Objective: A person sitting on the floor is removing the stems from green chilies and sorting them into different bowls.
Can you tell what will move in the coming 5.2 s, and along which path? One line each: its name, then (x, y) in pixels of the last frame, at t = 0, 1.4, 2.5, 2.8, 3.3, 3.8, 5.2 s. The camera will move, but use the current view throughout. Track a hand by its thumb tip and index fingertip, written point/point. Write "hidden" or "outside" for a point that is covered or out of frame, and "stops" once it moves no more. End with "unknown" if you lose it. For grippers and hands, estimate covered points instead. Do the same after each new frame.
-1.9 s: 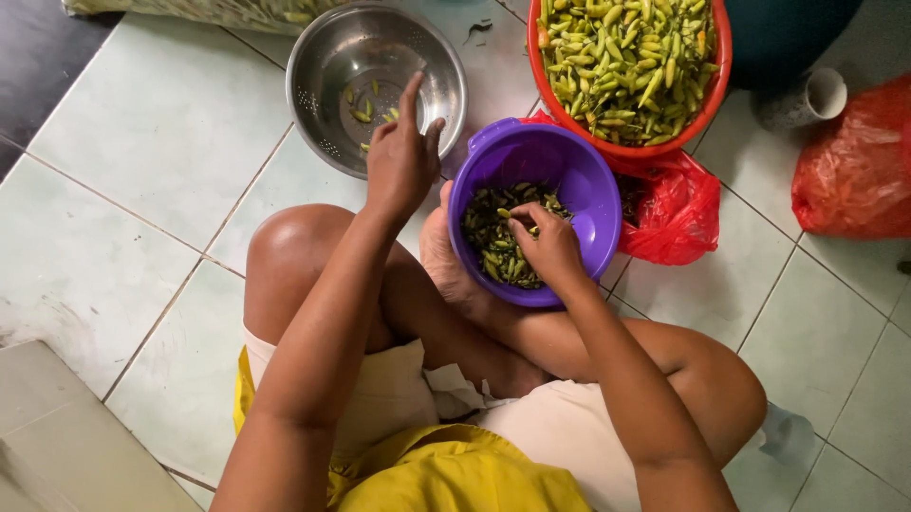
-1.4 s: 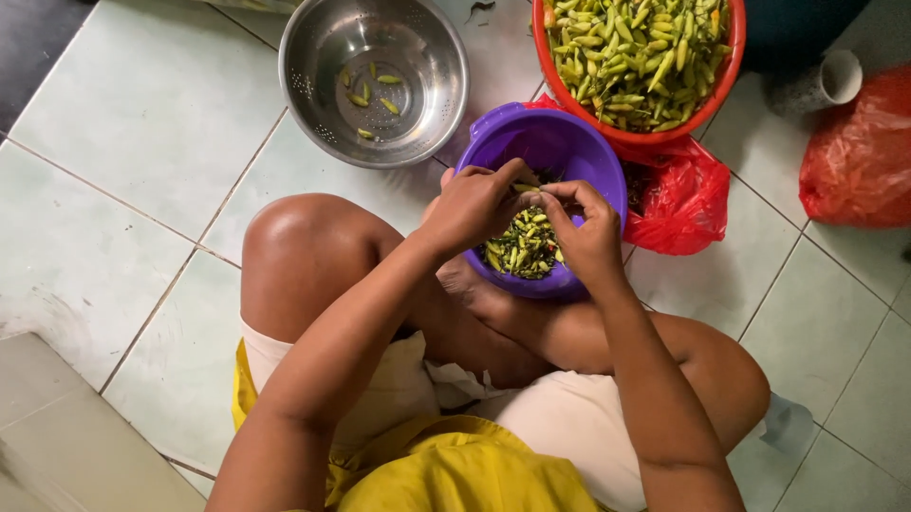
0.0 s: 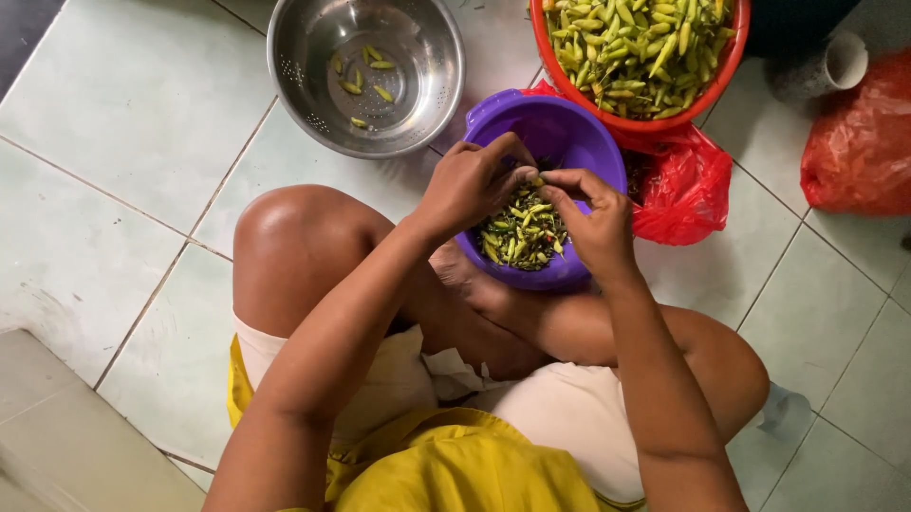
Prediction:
yellowish chili: (534, 181) (501, 132) (382, 45) stops
pale green chili: hidden hidden (543, 178) (543, 179) (462, 104) (418, 77) (345, 85)
plump green chili: hidden hidden hidden hidden hidden (541, 210) (538, 190)
left hand: (534, 175)/(526, 165) (493, 127)/(501, 137) (539, 181)/(531, 173) (542, 179)/(535, 174) (468, 109)/(448, 104) (415, 89)/(405, 79) (540, 181)/(529, 184)
right hand: (545, 187)/(544, 175) (545, 182)/(536, 174) (546, 179)/(548, 176) (561, 177)/(556, 183) (520, 203)/(513, 189) (545, 212)/(545, 200) (546, 194)/(548, 188)

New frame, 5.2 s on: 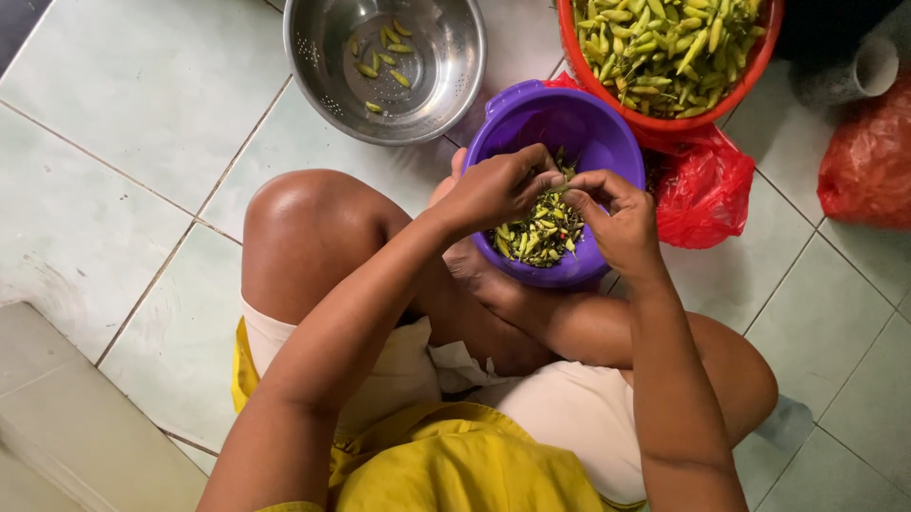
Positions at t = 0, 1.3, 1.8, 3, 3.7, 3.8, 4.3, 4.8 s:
plump green chili: (558, 186) (385, 47) (431, 67) stops
small pale yellow chili: hidden hidden (568, 165) (547, 166) (554, 169) (557, 169) (573, 175) (538, 123)
left hand: (563, 178)/(550, 180) (399, 38)/(356, 0) (568, 172)/(562, 160) (545, 172)/(537, 162) (552, 174)/(548, 172) (552, 174)/(552, 171) (565, 176)/(562, 193) (534, 131)/(531, 138)
right hand: (567, 191)/(569, 185) (581, 195)/(582, 193) (576, 162)/(577, 163) (564, 195)/(566, 190) (557, 183)/(563, 189) (556, 185)/(561, 191) (560, 199)/(558, 209) (502, 245)/(510, 232)

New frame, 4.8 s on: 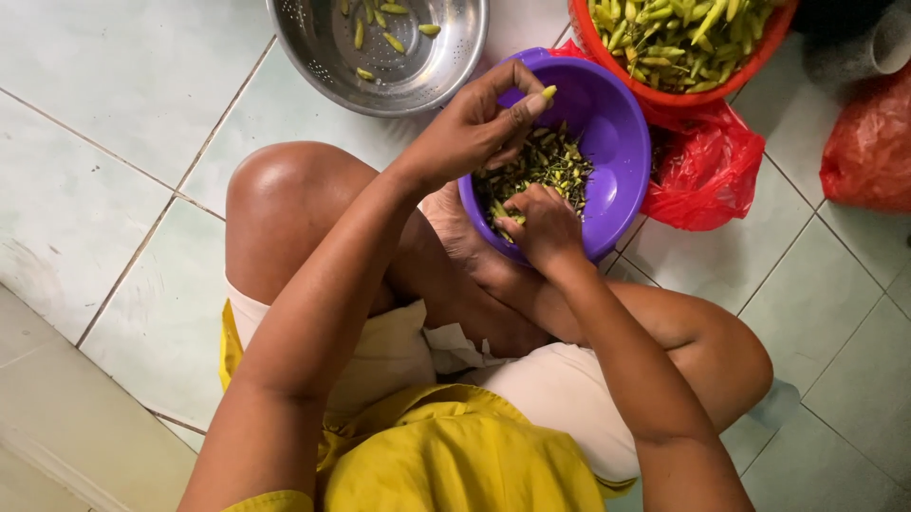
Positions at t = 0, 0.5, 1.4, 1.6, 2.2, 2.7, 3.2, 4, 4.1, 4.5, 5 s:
small pale yellow chili: (548, 92) (566, 135) (549, 99) (504, 63) (447, 8) (437, 4) outside (394, 74) stops
thick green chili: (510, 216) (550, 174) (530, 135) (494, 99) (450, 48) (440, 44) (431, 39) (418, 31) stops
small green chili: hidden hidden hidden hidden hidden hidden (498, 180) (574, 169) (582, 165) (559, 163) (553, 151)
left hand: (543, 102)/(539, 109) (562, 139)/(551, 143) (544, 104)/(531, 108) (496, 67)/(488, 73) (432, 16)/(419, 24) (425, 12)/(414, 16) (392, 32)/(392, 1) (584, 165)/(577, 177) (586, 172)/(586, 172) (560, 167)/(560, 166) (552, 156)/(549, 151)
right hand: (500, 224)/(509, 211) (568, 183)/(569, 171) (562, 155)/(560, 152) (521, 140)/(523, 137) (497, 116)/(503, 116) (491, 176)/(498, 159) (495, 177)/(505, 175) (591, 161)/(593, 160) (598, 156)/(599, 157) (592, 171)/(581, 186) (500, 223)/(504, 210)

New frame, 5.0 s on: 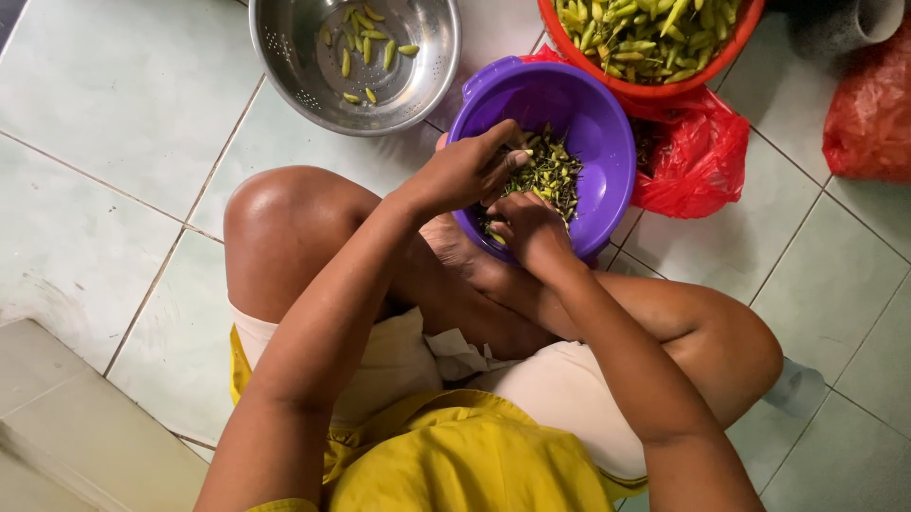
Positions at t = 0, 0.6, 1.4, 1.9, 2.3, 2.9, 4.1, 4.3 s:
short yellow-green chili: (494, 228) (541, 163) (534, 156) (530, 159) (527, 164) hidden hidden hidden
long pale green chili: hidden hidden hidden hidden hidden (561, 158) (537, 174) (537, 162)
orange-yellow chili: hidden hidden hidden hidden hidden (558, 173) (568, 202) (563, 188)
left hand: (524, 157)/(522, 152) (534, 161)/(531, 167) (528, 140)/(530, 168) (529, 148)/(520, 169) (526, 152)/(516, 174) (531, 155)/(521, 181) (530, 188)/(512, 200) (532, 174)/(514, 191)
right hand: (491, 227)/(495, 214) (552, 165)/(557, 159) (550, 165)/(546, 162) (489, 235)/(487, 203) (519, 206)/(520, 195) (578, 151)/(577, 143) (569, 169)/(563, 170) (573, 168)/(576, 155)

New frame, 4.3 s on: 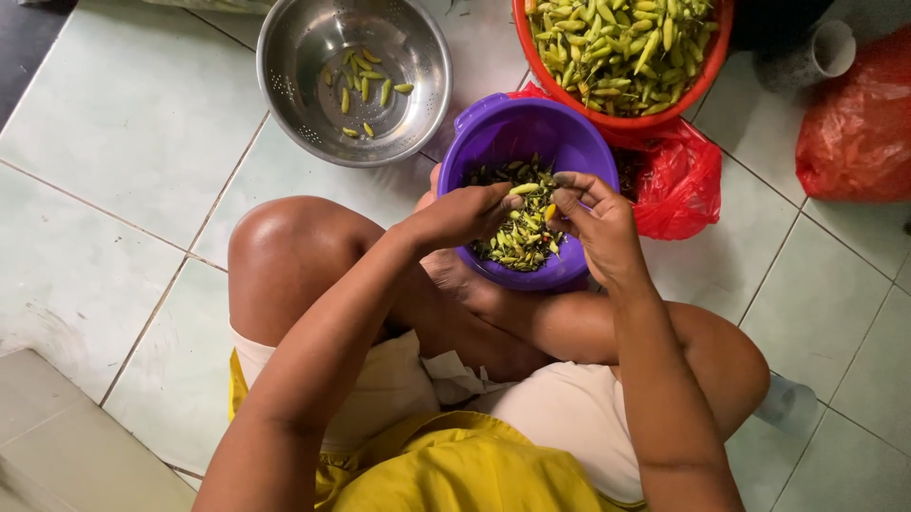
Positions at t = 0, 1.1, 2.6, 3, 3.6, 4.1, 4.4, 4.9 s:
long pale green chili: (524, 188) hidden (342, 43) hidden hidden hidden hidden hidden
orange-yellow chili: (549, 212) (521, 212) (347, 58) (404, 87) stops
slender green chili: hidden hidden (498, 227) (518, 200) (528, 214) (538, 218) (542, 225) hidden
left hand: (520, 199)/(504, 216) (522, 225)/(516, 224) (355, 65)/(340, 70) (432, 152)/(436, 137) (510, 212)/(514, 206) (530, 219)/(525, 207) (525, 219)/(520, 233) (519, 216)/(515, 230)
right hand: (558, 193)/(560, 181) (526, 203)/(532, 208) (498, 235)/(504, 226) (524, 211)/(527, 204) (534, 222)/(534, 220) (551, 229)/(546, 227) (551, 231)/(546, 233) (560, 215)/(562, 205)

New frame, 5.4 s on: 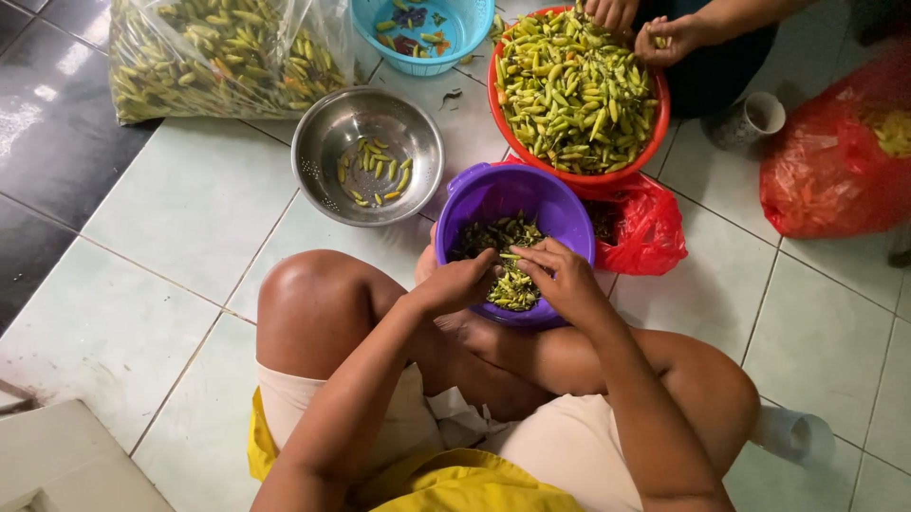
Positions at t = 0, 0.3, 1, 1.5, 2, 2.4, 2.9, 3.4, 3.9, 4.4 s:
pale green chili: (507, 256) (504, 260) (501, 262) (484, 248) (466, 233) (450, 221) (450, 223) (417, 202) hidden hidden
short pale chili: hidden hidden hidden hidden hidden hidden hidden (524, 266) (537, 236) (534, 248)
left hand: (495, 278)/(497, 266) (497, 283)/(497, 271) (496, 283)/(503, 273) (481, 268)/(481, 258) (465, 250)/(458, 248) (448, 238)/(443, 234) (450, 241)/(444, 233) (423, 212)/(414, 212) (438, 223)/(417, 188) (527, 264)/(530, 244)
right hand: (521, 261)/(512, 247) (519, 268)/(508, 262) (505, 261)/(503, 265) (538, 242)/(533, 240) (498, 295)/(500, 284) (503, 284)/(504, 284) (490, 289)/(494, 277) (525, 268)/(519, 257) (539, 242)/(541, 220) (546, 240)/(547, 237)

